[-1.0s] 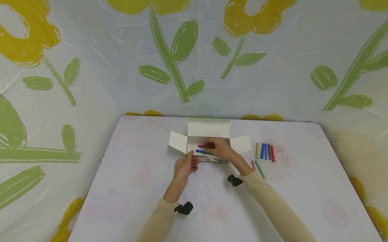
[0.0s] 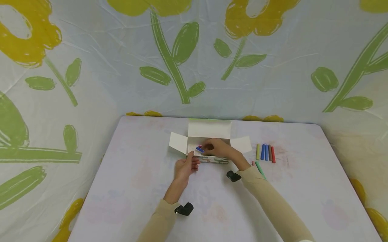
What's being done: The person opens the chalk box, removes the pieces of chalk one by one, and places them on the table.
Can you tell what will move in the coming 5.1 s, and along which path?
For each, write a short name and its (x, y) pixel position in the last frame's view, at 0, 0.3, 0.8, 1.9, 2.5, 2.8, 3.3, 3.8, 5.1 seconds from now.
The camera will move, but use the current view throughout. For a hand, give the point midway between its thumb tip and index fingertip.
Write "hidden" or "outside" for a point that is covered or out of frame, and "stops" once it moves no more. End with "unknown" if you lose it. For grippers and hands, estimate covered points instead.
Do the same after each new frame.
blue chalk stick: (202, 151) (206, 149) (217, 144) (252, 139) (267, 151) (269, 159) (268, 169) (266, 171) (266, 171)
right hand: (209, 152) (212, 150) (222, 145) (259, 140) (275, 152) (276, 160) (275, 169) (273, 165) (245, 137)

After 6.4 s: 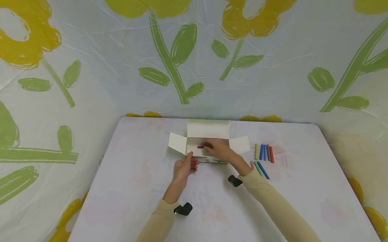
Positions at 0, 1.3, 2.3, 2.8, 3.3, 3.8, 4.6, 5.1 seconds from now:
magenta chalk stick: (203, 147) hidden (215, 145) (228, 141) (248, 141) (266, 151) (271, 170) (268, 171)
right hand: (209, 147) (209, 149) (217, 141) (234, 135) (255, 136) (273, 145) (276, 165) (275, 160)

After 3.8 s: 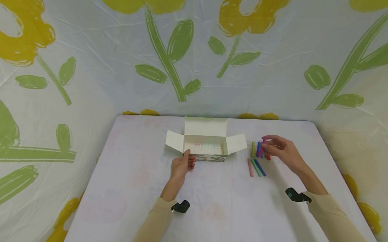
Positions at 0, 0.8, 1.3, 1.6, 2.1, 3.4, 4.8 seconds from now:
magenta chalk stick: (263, 148) (268, 167) (264, 168) stops
right hand: (270, 142) (273, 162) (271, 157) (270, 146) (261, 133) (214, 140) (206, 153)

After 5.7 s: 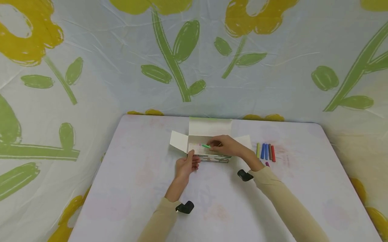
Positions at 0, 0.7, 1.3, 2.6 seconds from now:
green chalk stick: (208, 147) (224, 142) (246, 141) (274, 163)
right hand: (215, 148) (231, 143) (253, 142) (282, 163)

